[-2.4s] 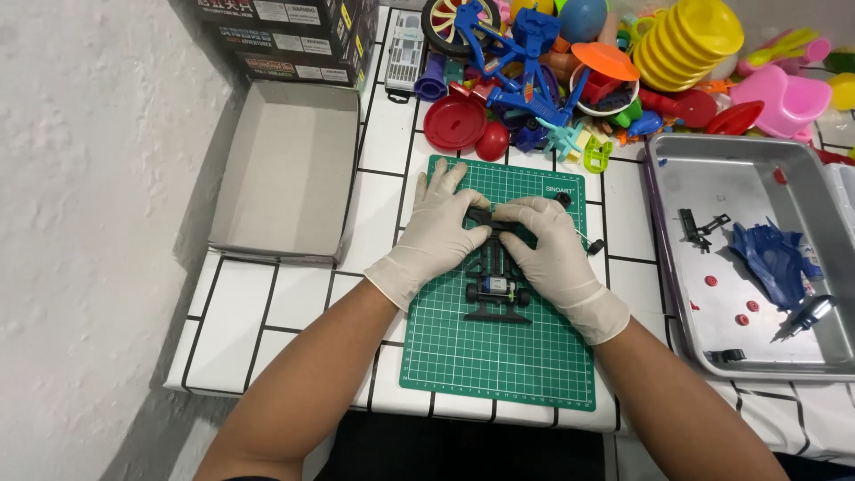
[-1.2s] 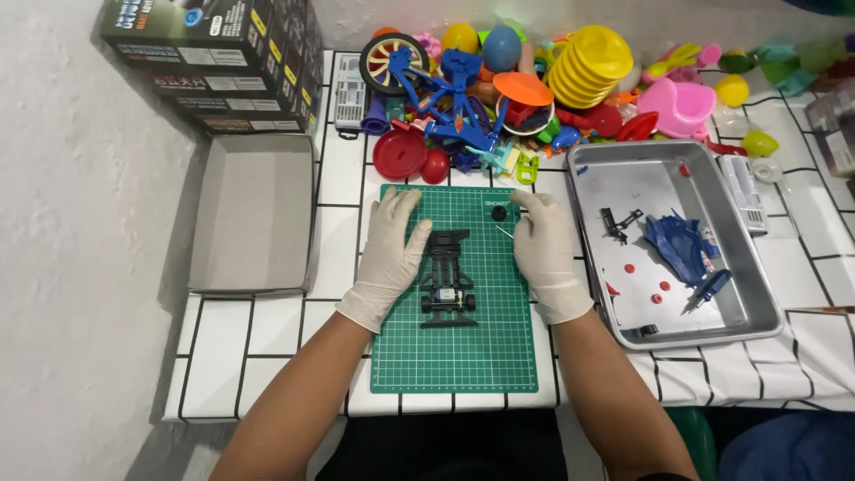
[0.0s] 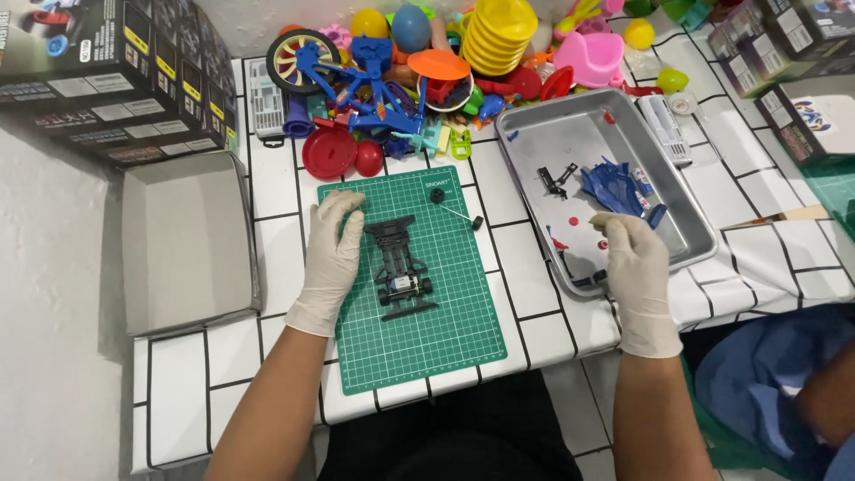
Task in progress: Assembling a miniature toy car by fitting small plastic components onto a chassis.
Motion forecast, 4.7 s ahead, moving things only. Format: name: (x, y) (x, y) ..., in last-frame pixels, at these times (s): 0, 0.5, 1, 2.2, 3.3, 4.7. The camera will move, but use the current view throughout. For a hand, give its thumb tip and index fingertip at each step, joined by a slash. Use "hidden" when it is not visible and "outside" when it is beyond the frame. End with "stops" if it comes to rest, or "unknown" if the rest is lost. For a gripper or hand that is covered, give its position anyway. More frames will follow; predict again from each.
oblong black plastic cover: (546, 179) (546, 179) (548, 182) (371, 209) (371, 203) (379, 227)
left hand: (361, 210)/(364, 196) (366, 213)/(366, 202) (362, 211)/(363, 203) (364, 216)/(363, 198) (360, 211)/(380, 209) (372, 234)/(373, 218)
right hand: (609, 222)/(597, 216) (578, 211)/(575, 190) (560, 179)/(557, 183) (408, 201)/(393, 210) (402, 211)/(389, 191) (393, 239)/(382, 209)

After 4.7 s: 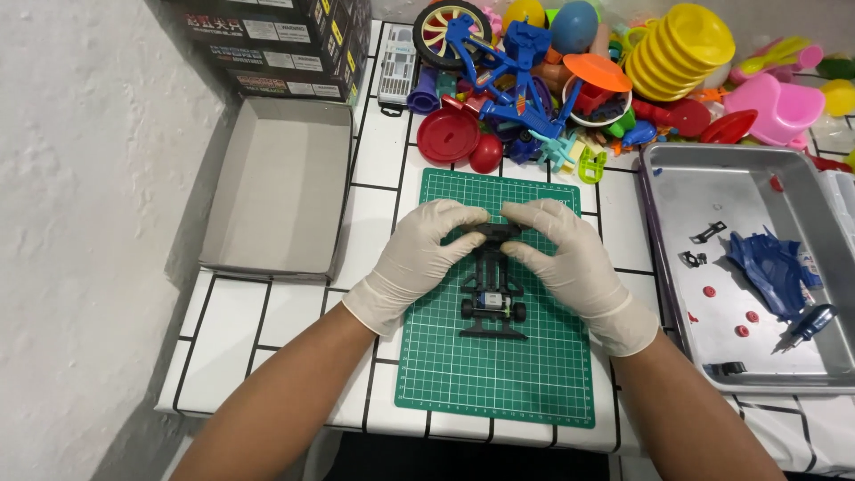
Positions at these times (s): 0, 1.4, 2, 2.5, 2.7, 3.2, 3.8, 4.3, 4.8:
black toy car chassis with motor: (493, 282) (490, 280) (491, 281) (491, 281) (491, 281) (493, 280) (494, 280) (493, 273) (495, 263)
left hand: (483, 235)/(491, 217) (477, 245)/(483, 234) (478, 240)/(487, 226) (487, 239)/(484, 225) (487, 241)/(483, 229) (485, 243)/(483, 224) (480, 243)/(470, 228) (482, 235)/(471, 220) (487, 224)/(483, 201)
right hand: (504, 248)/(504, 210) (506, 248)/(500, 234) (505, 250)/(500, 234) (506, 249)/(499, 235) (505, 248)/(500, 236) (505, 248)/(500, 235) (505, 247)/(500, 233) (505, 241)/(502, 226) (513, 234)/(533, 205)

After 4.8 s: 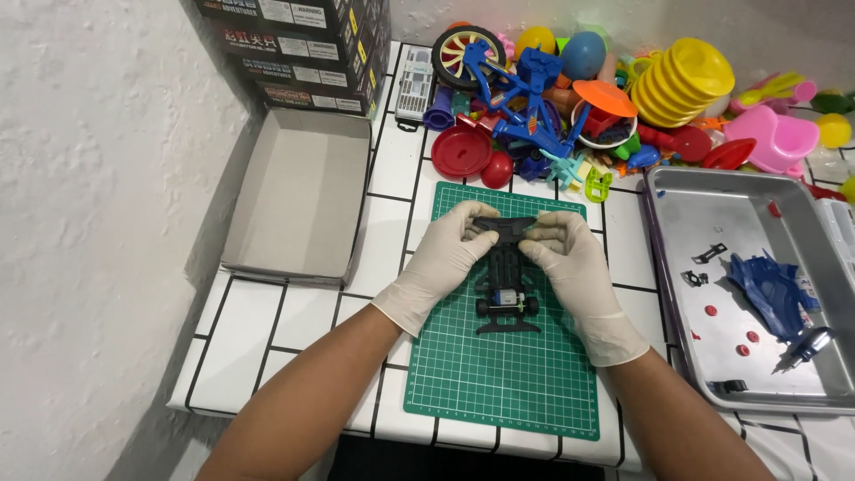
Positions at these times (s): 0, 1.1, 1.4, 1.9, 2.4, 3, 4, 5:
black toy car chassis with motor: (505, 274) (509, 277) (509, 268) (517, 264) (525, 259) (525, 264) (511, 264) (513, 274)
left hand: (499, 235)/(495, 213) (508, 235)/(498, 216) (503, 229)/(499, 195) (515, 234)/(515, 227) (517, 235)/(523, 222) (518, 247)/(519, 227) (508, 230)/(509, 221) (508, 231)/(513, 230)
right hand: (523, 246)/(542, 219) (525, 240)/(511, 240) (523, 238)/(525, 231) (537, 241)/(538, 231) (549, 240)/(550, 233) (544, 250)/(542, 237) (548, 229)/(541, 213) (524, 248)/(517, 233)

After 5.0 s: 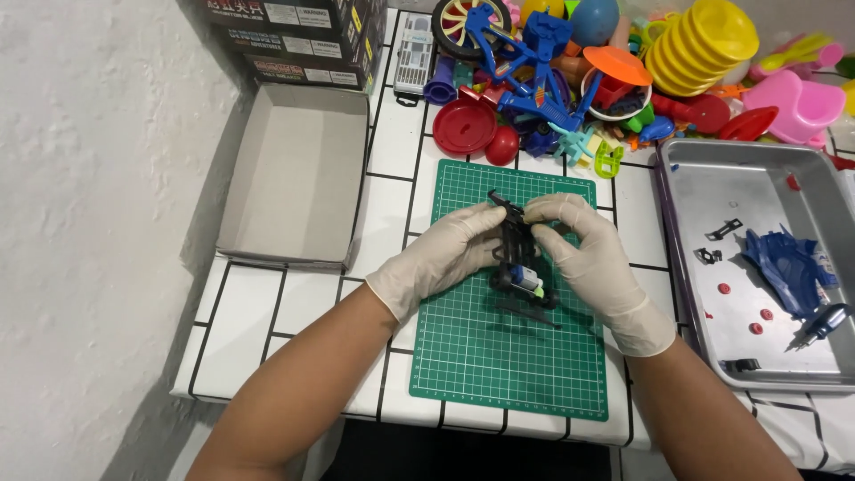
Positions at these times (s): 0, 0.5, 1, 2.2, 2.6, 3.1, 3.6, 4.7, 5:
black toy car chassis with motor: (520, 257) (508, 252) (509, 258) (508, 266) (507, 267) (509, 268) (511, 268) (514, 268) (518, 275)
left hand: (514, 211)/(519, 211) (504, 208)/(517, 207) (515, 210)/(521, 201) (519, 221)/(508, 220) (523, 224)/(515, 224) (524, 225)/(517, 223) (529, 223)/(521, 225) (531, 226)/(520, 225) (537, 232)/(527, 226)

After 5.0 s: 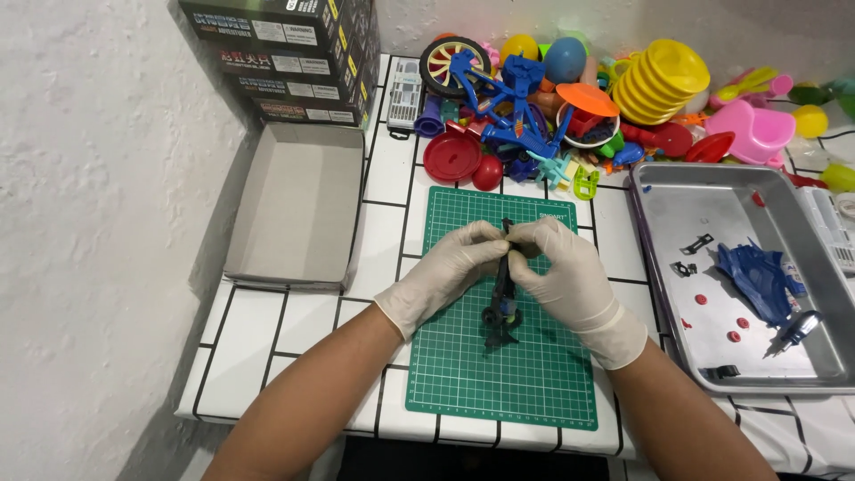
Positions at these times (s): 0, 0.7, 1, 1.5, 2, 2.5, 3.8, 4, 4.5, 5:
black toy car chassis with motor: (504, 287) (502, 291) (504, 290) (498, 267) (499, 263) (500, 265) (506, 280) stops
oblong black plastic cover: hidden hidden hidden hidden (528, 232) (551, 269) stops
tiny black plastic clip: (692, 269) (692, 269) (692, 269) (692, 269) (692, 269) (692, 269) (692, 269) (692, 268) (692, 267) (645, 223)
left hand: (519, 247)/(509, 242) (515, 244)/(504, 239) (517, 244)/(505, 239) (505, 228)/(500, 221) (492, 229)/(490, 224) (494, 233)/(493, 225) (494, 238)/(499, 242) stops
right hand: (510, 249)/(507, 236) (522, 247)/(515, 237) (522, 247)/(516, 228) (532, 228)/(519, 212) (534, 232)/(534, 220) (556, 245)/(545, 236) (618, 233)/(620, 203) (695, 239)/(688, 225) (700, 273)/(685, 260) (655, 233)/(653, 214)

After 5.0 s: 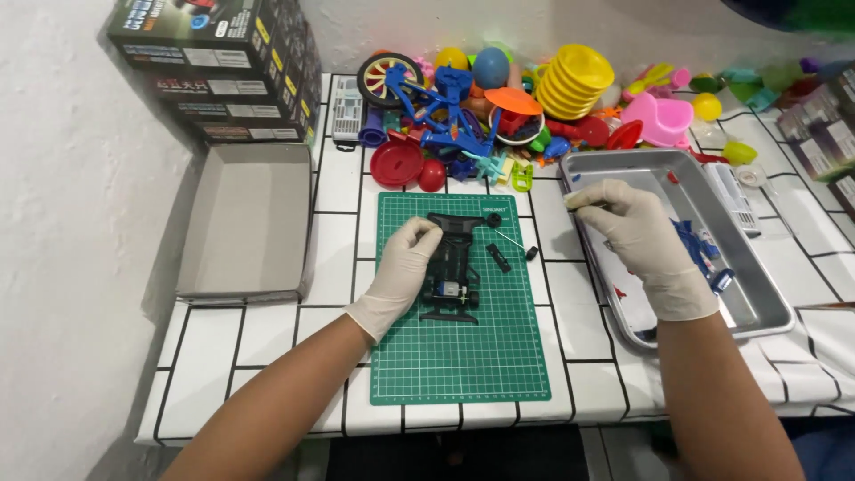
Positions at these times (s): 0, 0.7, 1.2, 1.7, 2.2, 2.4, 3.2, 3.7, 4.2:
tiny black plastic clip: (566, 204) (462, 229) (461, 231) (453, 234) (461, 238) (459, 238) hidden hidden hidden
right hand: (575, 213)/(571, 196) (470, 238)/(463, 225) (471, 245)/(465, 234) (467, 248)/(454, 234) (472, 245)/(465, 233) (468, 244)/(466, 239) (460, 243)/(460, 240) (461, 254)/(449, 205) (461, 257)/(447, 206)

